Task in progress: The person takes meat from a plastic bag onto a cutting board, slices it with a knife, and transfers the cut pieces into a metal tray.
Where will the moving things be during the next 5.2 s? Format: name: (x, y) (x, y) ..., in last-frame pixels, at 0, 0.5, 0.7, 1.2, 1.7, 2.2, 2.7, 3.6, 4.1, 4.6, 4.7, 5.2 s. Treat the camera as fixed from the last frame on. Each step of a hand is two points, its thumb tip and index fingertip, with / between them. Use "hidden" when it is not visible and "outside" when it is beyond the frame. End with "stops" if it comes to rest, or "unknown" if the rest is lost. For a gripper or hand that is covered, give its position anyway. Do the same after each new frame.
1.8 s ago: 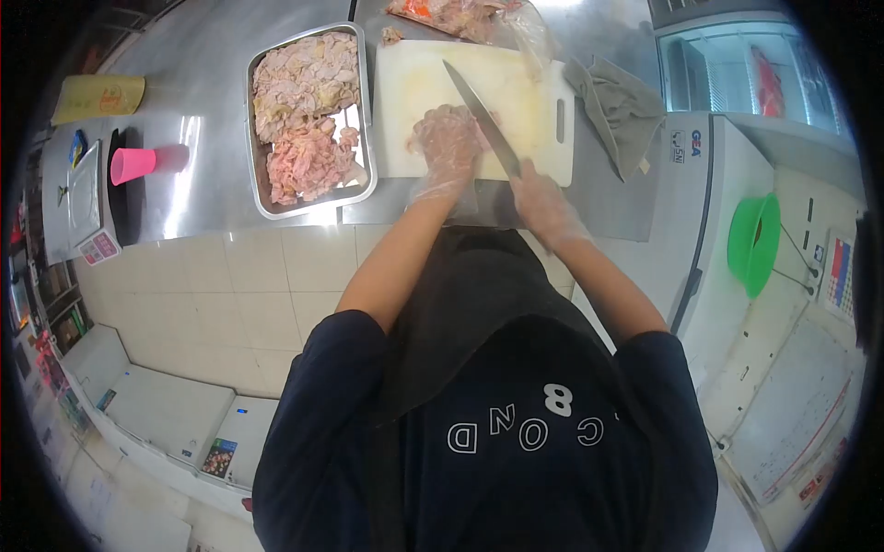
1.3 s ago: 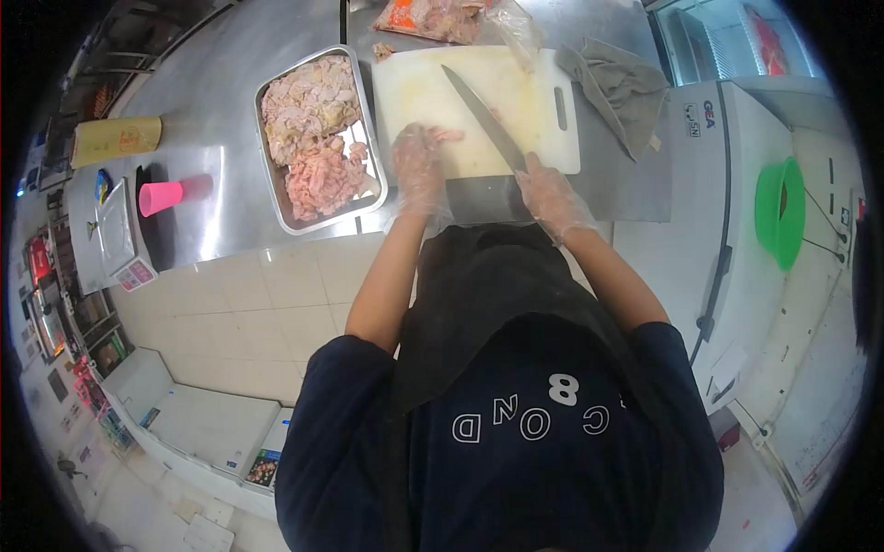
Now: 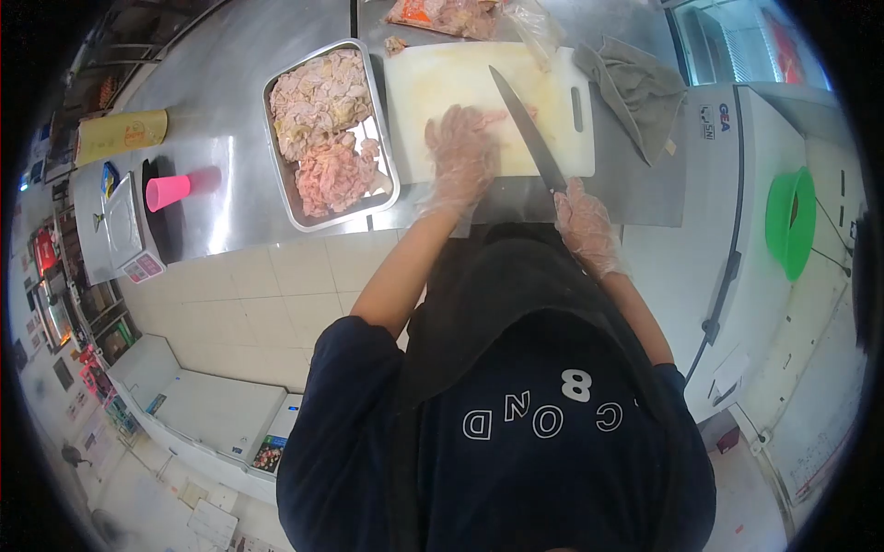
large kitchen knife: (530, 135) (499, 138) (465, 83) (528, 137) (494, 144) (442, 80) (512, 146) (430, 115) (479, 151) (455, 123) (489, 117) (550, 135)
piece of raw chicken: (470, 126) (461, 126) (460, 129) (467, 134) (446, 136) (446, 128) (443, 135) (445, 139) (447, 136) (448, 131) (446, 125) (506, 106)
left hand: (496, 146)/(488, 136) (477, 113)/(471, 115) (481, 121)/(474, 121) (485, 129)/(479, 123) (463, 128)/(450, 118) (466, 120)/(461, 122) (466, 125)/(456, 127) (461, 164)/(464, 154) (451, 144)/(450, 134) (450, 151)/(450, 133) (449, 144)/(449, 128) (504, 97)/(497, 96)
right hand: (558, 194)/(566, 188) (529, 190)/(538, 190) (496, 138)/(504, 135) (550, 192)/(560, 190) (535, 195)/(545, 195) (481, 128)/(485, 120) (543, 202)/(551, 197) (482, 161)/(481, 156) (526, 204)/(533, 195) (505, 166)/(502, 153) (528, 175)/(528, 167) (571, 188)/(578, 196)

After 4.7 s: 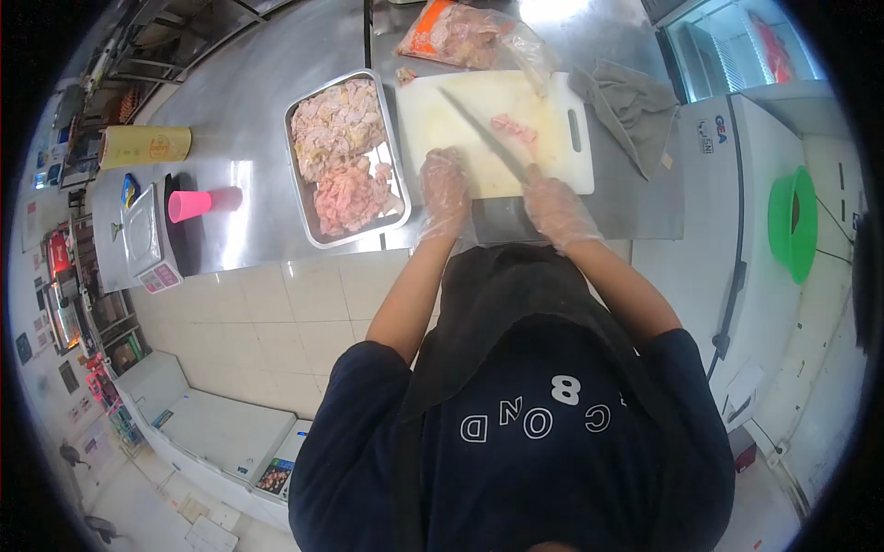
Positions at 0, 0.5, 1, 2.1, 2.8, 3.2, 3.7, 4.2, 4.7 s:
large kitchen knife: (492, 141) (549, 155) (488, 167) (593, 120) (594, 109) (580, 120) (576, 134) (513, 167) (537, 157)
piece of raw chicken: (453, 149) (507, 130) (471, 156) hidden hidden hidden hidden hidden hidden
piece of raw chicken with skin: hidden hidden hidden hidden (494, 35) (484, 112) (490, 116) (489, 149) (474, 150)
left hand: (456, 167)/(456, 152) (505, 122)/(499, 121) (468, 148)/(474, 159) (496, 46)/(486, 36) (493, 32)/(499, 25) (475, 102)/(477, 107) (504, 105)/(492, 120) (484, 142)/(476, 146) (445, 147)/(440, 152)
right hand: (529, 193)/(529, 186) (570, 204)/(579, 212) (523, 210)/(533, 207) (609, 171)/(612, 166) (614, 165)/(616, 161) (600, 181)/(600, 178) (591, 195)/(591, 193) (559, 211)/(565, 208) (567, 209)/(576, 209)

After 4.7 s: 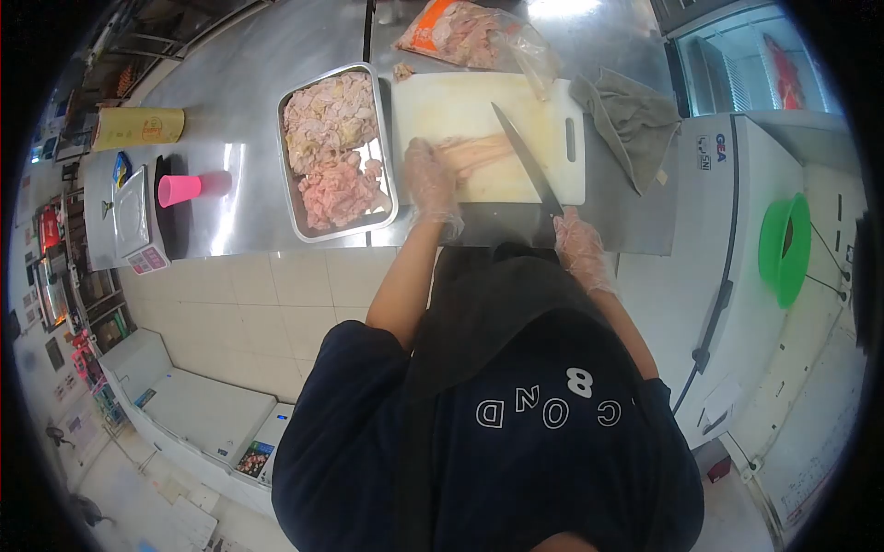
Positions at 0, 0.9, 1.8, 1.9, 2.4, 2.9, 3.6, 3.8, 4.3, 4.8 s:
large kitchen knife: (530, 164) (519, 168) (508, 160) (500, 162) (462, 112) (503, 159) (451, 126) (483, 169) (519, 163) (487, 174)
piece of raw chicken with skin: (467, 153) (468, 160) (463, 156) (464, 156) (462, 160) (455, 167) (449, 168) (449, 173) (462, 149) (457, 159)
left hand: (437, 149)/(432, 152) (496, 145)/(489, 135) (472, 149)/(466, 141) (477, 148)/(471, 142) (483, 162)/(480, 155) (460, 155)/(456, 157) (470, 167)/(464, 163) (467, 175)/(455, 170) (484, 146)/(461, 148) (462, 153)/(456, 149)
right hand: (555, 219)/(565, 220) (558, 221)/(563, 219) (544, 214)/(553, 210) (538, 216)/(546, 219) (491, 155)/(495, 148) (534, 219)/(544, 217) (484, 174)/(488, 169) (518, 221)/(525, 214) (543, 218)/(553, 215) (535, 229)/(536, 227)

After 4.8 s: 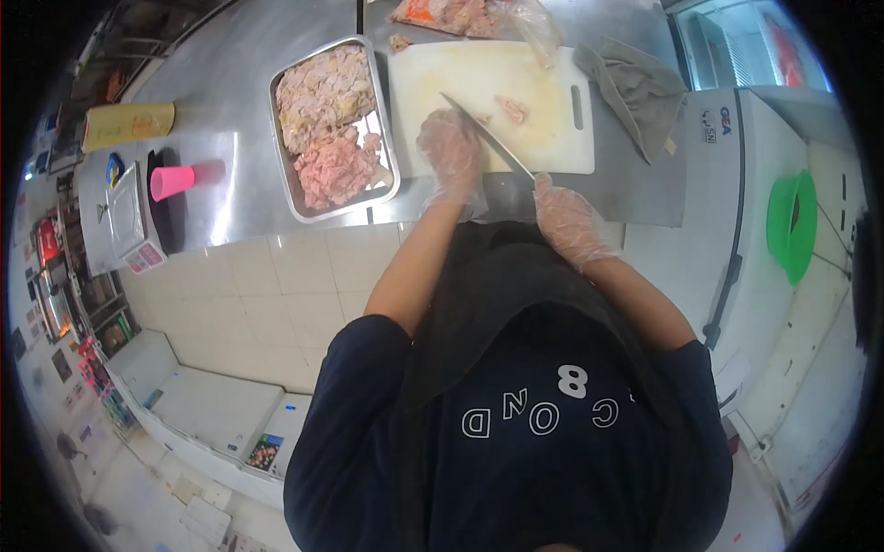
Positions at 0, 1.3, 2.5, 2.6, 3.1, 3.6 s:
large kitchen knife: (493, 142) (509, 142) (543, 130) (571, 121) (516, 132) (453, 126)
piece of raw chicken with skin: (460, 128) (468, 126) (485, 118) (485, 117) (486, 116) (325, 184)
left hand: (465, 121)/(458, 118) (470, 141)/(462, 127) (459, 120)/(457, 118) (477, 110)/(476, 111) (476, 109)/(474, 110) (361, 157)/(349, 161)
right hand: (546, 198)/(546, 196) (552, 195)/(563, 195) (563, 192)/(572, 180) (587, 177)/(593, 165) (539, 176)/(536, 162) (519, 163)/(513, 144)

